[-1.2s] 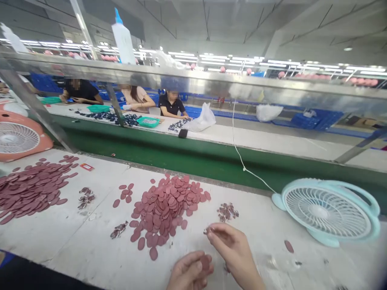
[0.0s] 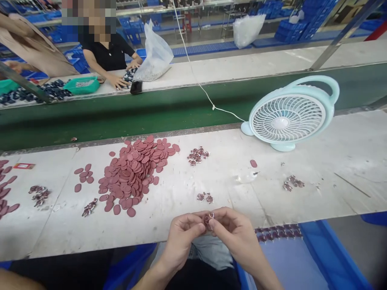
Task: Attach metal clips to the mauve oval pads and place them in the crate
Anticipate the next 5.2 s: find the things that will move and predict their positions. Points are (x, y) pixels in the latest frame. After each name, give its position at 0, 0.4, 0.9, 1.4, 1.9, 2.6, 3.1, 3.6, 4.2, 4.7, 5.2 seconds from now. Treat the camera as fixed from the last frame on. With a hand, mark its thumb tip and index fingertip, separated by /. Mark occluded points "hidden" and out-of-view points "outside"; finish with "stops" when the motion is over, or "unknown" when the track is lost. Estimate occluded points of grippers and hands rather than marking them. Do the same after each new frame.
clear glue bottle: (243, 177) (243, 177) (243, 177) (243, 177) (243, 177) (243, 177) (243, 177) (243, 177) (243, 177) (243, 177) (227, 214)
mauve oval pad: (207, 220) (209, 222) (212, 223) (212, 223) (216, 224) (281, 248) (265, 255) (260, 252) (285, 254) hidden hidden
metal clip: (211, 217) (212, 219) (215, 220) (215, 220) (221, 221) (288, 250) (269, 258) (264, 256) (289, 260) hidden hidden
mauve oval pad: hidden hidden hidden hidden hidden hidden (177, 195) (177, 197) (169, 199) (184, 216) (197, 221)
small bunch of mauve oval pads: hidden hidden hidden hidden hidden (157, 179) (167, 186) (166, 185) (165, 196) stops
left hand: (206, 224)/(204, 227) (208, 227)/(206, 229) (211, 229)/(209, 232) (210, 229)/(209, 232) (210, 230)/(210, 228) (174, 203)/(170, 183) (176, 204)/(180, 197) (171, 207)/(180, 202) (167, 201)/(168, 194) (178, 218)/(183, 208) (196, 217)/(200, 217)
right hand: (209, 220)/(207, 220) (211, 222)/(209, 219) (214, 225)/(211, 219) (215, 226)/(212, 220) (221, 224)/(219, 219) (286, 251)/(287, 249) (265, 253)/(265, 254) (257, 250)/(260, 249) (291, 245)/(289, 242) (250, 171)/(240, 171) (220, 208)/(209, 206)

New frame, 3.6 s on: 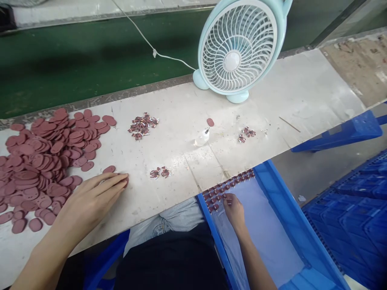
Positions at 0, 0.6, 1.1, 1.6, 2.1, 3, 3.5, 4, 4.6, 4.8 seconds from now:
clear glue bottle: (201, 138) (201, 138) (201, 138) (177, 184) (165, 186) (180, 190) (177, 193) (179, 196) (197, 166) (211, 145)
mauve oval pad: (226, 197) (239, 197) hidden hidden hidden hidden hidden hidden hidden hidden
metal clip: (228, 200) (241, 201) hidden hidden hidden hidden hidden hidden hidden hidden
mauve oval pad: (124, 182) (92, 192) (120, 206) (138, 205) (135, 205) (129, 205) (129, 205) (127, 207) (125, 207) (120, 206)
small bunch of mauve oval pads: (110, 172) (110, 185) stops
left hand: (116, 196)/(129, 186) (90, 196)/(85, 188) (109, 211)/(121, 195) (136, 201)/(143, 199) (135, 221)/(144, 218) (124, 209)/(132, 196) (124, 210)/(132, 196) (122, 212)/(131, 198) (120, 213)/(128, 199) (114, 211)/(123, 197)
right hand: (223, 197)/(225, 195) (243, 189)/(242, 186) (197, 128)/(186, 131) (152, 185)/(147, 185) (126, 194)/(133, 187) (143, 198)/(145, 188) (139, 200)/(143, 189) (138, 200)/(146, 189) (185, 164)/(175, 161) (205, 138)/(198, 141)

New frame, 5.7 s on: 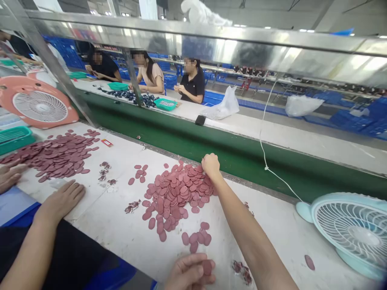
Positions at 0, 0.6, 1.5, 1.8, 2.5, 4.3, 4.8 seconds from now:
mauve oval pad: (226, 277) (223, 269) (231, 281) (230, 277) (236, 284) outside outside
metal clip: (211, 214) (231, 280) (237, 289) (235, 285) outside outside outside
right hand: (199, 155)/(202, 153) (233, 279)/(232, 271) (235, 284)/(231, 280) (233, 278)/(230, 273) (240, 289)/(238, 281) outside outside

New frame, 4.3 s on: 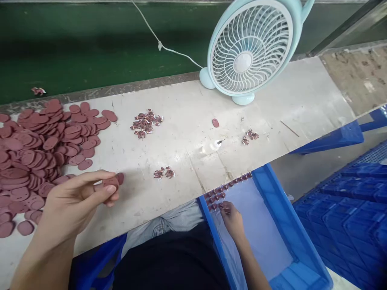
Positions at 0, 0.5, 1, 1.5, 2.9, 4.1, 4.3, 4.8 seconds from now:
clear glue bottle: (210, 147) (210, 147) (210, 147) (208, 167) (201, 194) (180, 140) stops
mauve oval pad: hidden (109, 192) (136, 206) (138, 204) (140, 206) (121, 212) (124, 208) (139, 203)
metal clip: (38, 91) (38, 91) (38, 91) (38, 91) (38, 91) (103, 34) (117, 23) (157, 194)
right hand: (220, 206)/(222, 204) (218, 204)/(220, 203) (239, 182)/(224, 187) (201, 162)/(188, 162) (175, 198)/(173, 186) (153, 55)/(160, 53) (160, 55)/(163, 56) (146, 204)/(147, 195)

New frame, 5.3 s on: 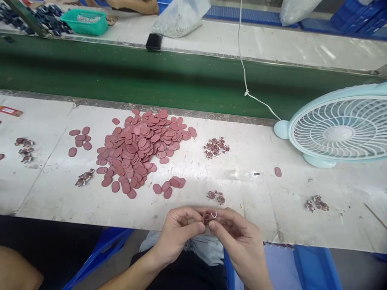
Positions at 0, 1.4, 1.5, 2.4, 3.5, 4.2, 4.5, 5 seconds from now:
mauve oval pad: (207, 218) (209, 220) (210, 219) (294, 268) (251, 264) (243, 267) (250, 257) hidden
metal clip: (213, 216) (214, 216) (214, 214) (301, 274) (255, 269) (246, 270) (253, 259) hidden
mauve oval pad: hidden hidden hidden hidden (182, 194) (182, 195) (180, 196) (204, 220)
right hand: (212, 223)/(210, 213) (213, 222)/(213, 214) (214, 221)/(214, 213) (299, 275)/(300, 272) (249, 259)/(252, 259) (240, 261)/(242, 262) (255, 264)/(254, 272) (264, 180)/(243, 174)

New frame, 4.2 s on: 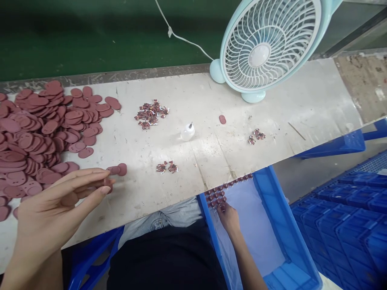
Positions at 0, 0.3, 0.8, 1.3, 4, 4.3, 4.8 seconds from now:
clear glue bottle: (187, 132) (187, 132) (187, 132) (190, 169) hidden (207, 155) (198, 155)
mauve oval pad: (220, 209) (221, 200) hidden hidden hidden hidden hidden
metal clip: (223, 209) (222, 200) hidden hidden hidden hidden hidden
mauve oval pad: (104, 184) (102, 186) (137, 199) (133, 200) (145, 208) (139, 206) (126, 204)
metal clip: hidden hidden hidden hidden (156, 170) (156, 170) (165, 169)
left hand: (110, 188)/(107, 173) (106, 192)/(102, 180) (131, 202)/(135, 190) (136, 210)/(135, 189) (143, 212)/(144, 201) (136, 210)/(136, 202) (125, 209)/(125, 201)
right hand: (217, 206)/(220, 206) (224, 204)/(226, 208) (200, 130)/(177, 132) (187, 165)/(171, 167) unknown

